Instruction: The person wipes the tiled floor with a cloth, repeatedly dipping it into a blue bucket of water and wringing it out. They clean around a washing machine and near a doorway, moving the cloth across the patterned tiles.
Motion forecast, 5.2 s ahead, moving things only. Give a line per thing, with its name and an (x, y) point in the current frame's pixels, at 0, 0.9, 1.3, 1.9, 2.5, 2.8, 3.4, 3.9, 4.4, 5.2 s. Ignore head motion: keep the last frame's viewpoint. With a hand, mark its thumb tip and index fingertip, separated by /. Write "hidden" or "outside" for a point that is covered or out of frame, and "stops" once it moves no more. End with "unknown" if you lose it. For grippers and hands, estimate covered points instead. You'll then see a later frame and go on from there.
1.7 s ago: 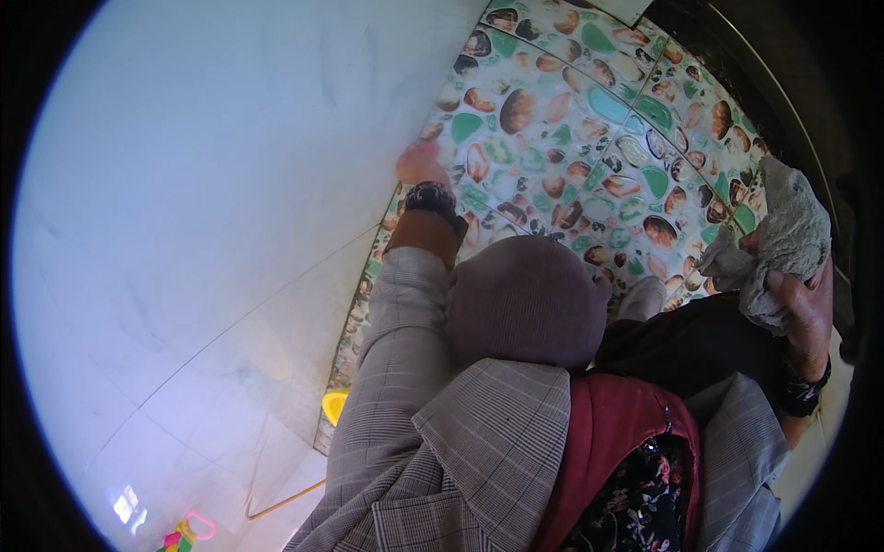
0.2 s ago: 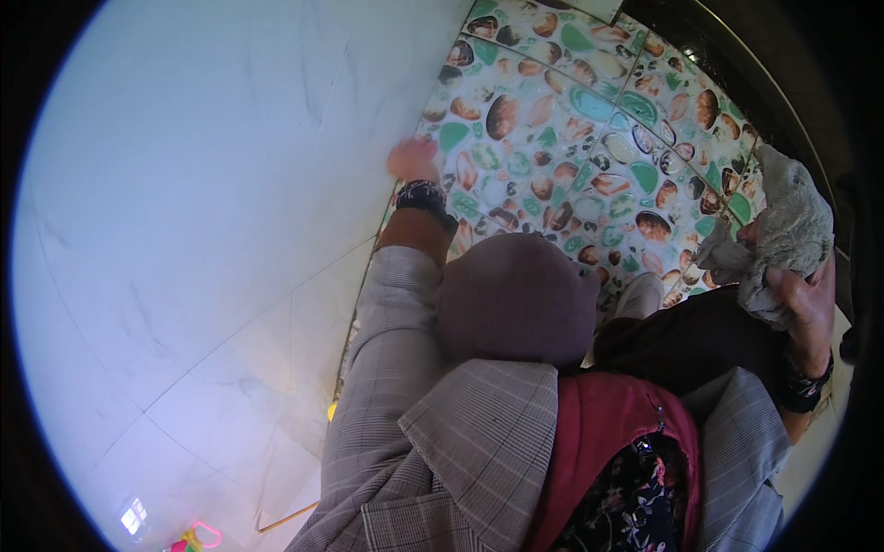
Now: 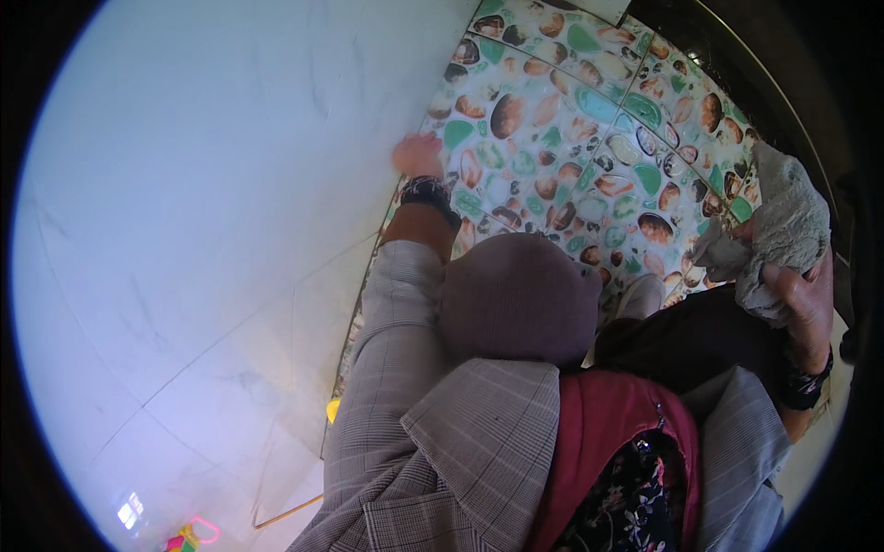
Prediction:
grey cleaning cloth: (779, 228) (786, 233) (783, 235) (787, 241) (789, 241) (790, 242) (791, 248) (790, 244) (796, 235) (793, 225)
left hand: (417, 134)/(425, 126) (337, 91)/(366, 94) (317, 106)/(345, 101) (319, 112)/(340, 105) (310, 113)/(337, 108) (307, 105)/(336, 101) (306, 101)/(337, 100) (284, 102)/(322, 93) (397, 166)/(411, 169) (434, 165)/(420, 161)
right hand: (773, 270)/(765, 208) (778, 283)/(776, 201) (772, 285)/(778, 201) (777, 291)/(779, 203) (779, 289)/(777, 199) (781, 297)/(775, 205) (779, 301)/(776, 209) (782, 291)/(777, 219) (788, 271)/(780, 207) (788, 265)/(784, 196)

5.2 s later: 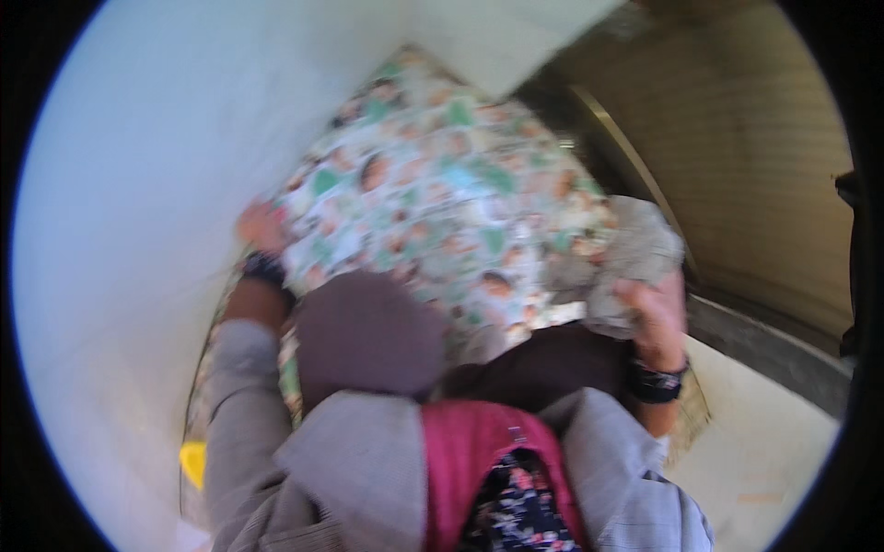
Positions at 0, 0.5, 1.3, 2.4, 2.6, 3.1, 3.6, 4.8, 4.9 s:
grey cleaning cloth: (628, 259) (626, 260) (628, 260) (633, 258) (630, 258) (632, 258) (622, 251) (671, 484) (663, 522)
left hand: (301, 207)/(289, 201) (253, 196)/(265, 196) (289, 162)/(301, 165) (324, 154)/(312, 158) (330, 147)/(324, 151) (361, 103)/(361, 108) (409, 124)/(414, 126) (673, 412)/(636, 372) (701, 452)/(667, 413)
right hand: (624, 290)/(621, 240) (631, 277)/(624, 234) (633, 278)/(627, 234) (631, 282)/(628, 234) (629, 283)/(625, 235) (629, 280)/(627, 233) (612, 280)/(606, 229) (680, 487)/(686, 453) (676, 520)/(676, 496)

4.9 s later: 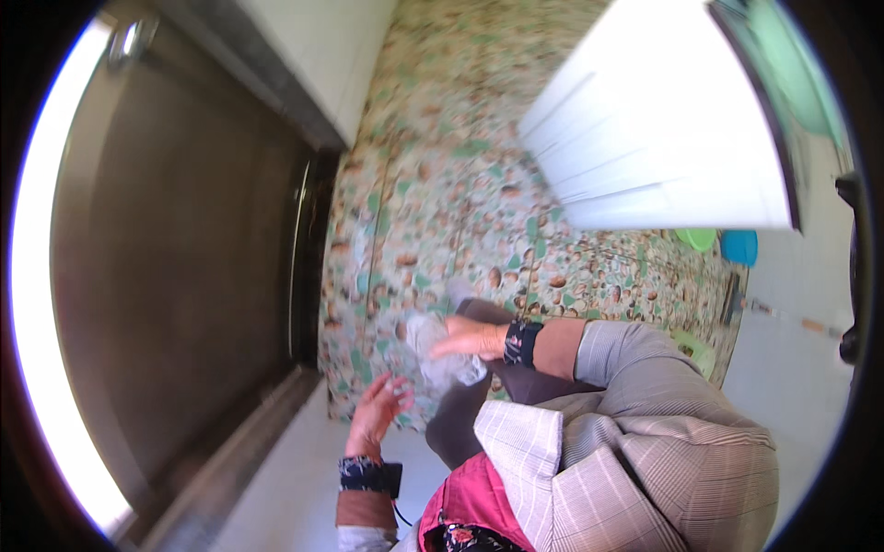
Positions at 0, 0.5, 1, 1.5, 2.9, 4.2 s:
grey cleaning cloth: (437, 352) (559, 292) (607, 400) (656, 421) (744, 336) (767, 241)
left hand: (389, 383)/(389, 371) (361, 284)/(369, 277) (605, 240)/(587, 226) (707, 316)/(696, 307) (765, 221)/(762, 225) (769, 213)/(765, 212)
right hand: (430, 353)/(421, 347) (583, 294)/(577, 287) (629, 401)/(623, 395) (676, 422)/(670, 414) (758, 337)/(752, 333) (769, 278)/(768, 274)

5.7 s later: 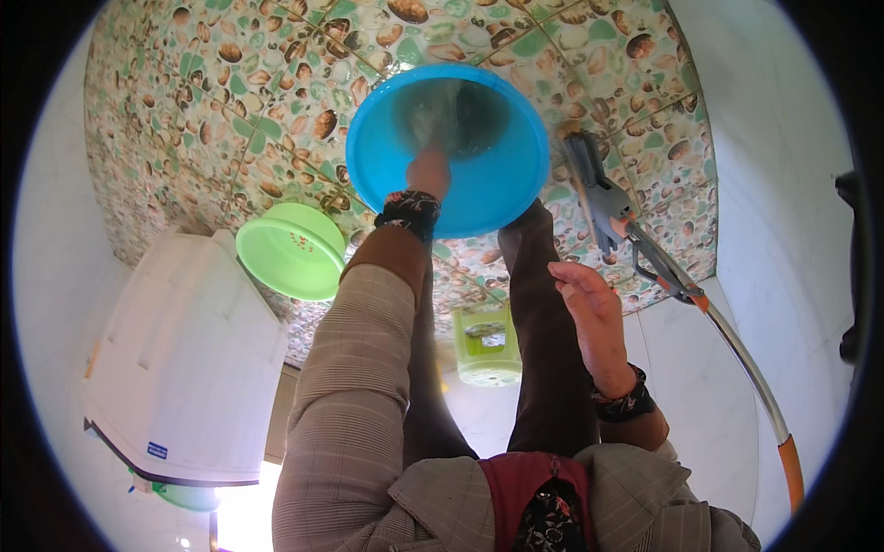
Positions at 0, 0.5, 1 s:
grey cleaning cloth: (434, 116) (459, 214) (423, 163)
left hand: (443, 155)/(438, 153) (452, 302)/(464, 284) (429, 220)/(424, 202)
right hand: (568, 290)/(558, 266) (488, 192)/(461, 192) (460, 179)/(469, 169)

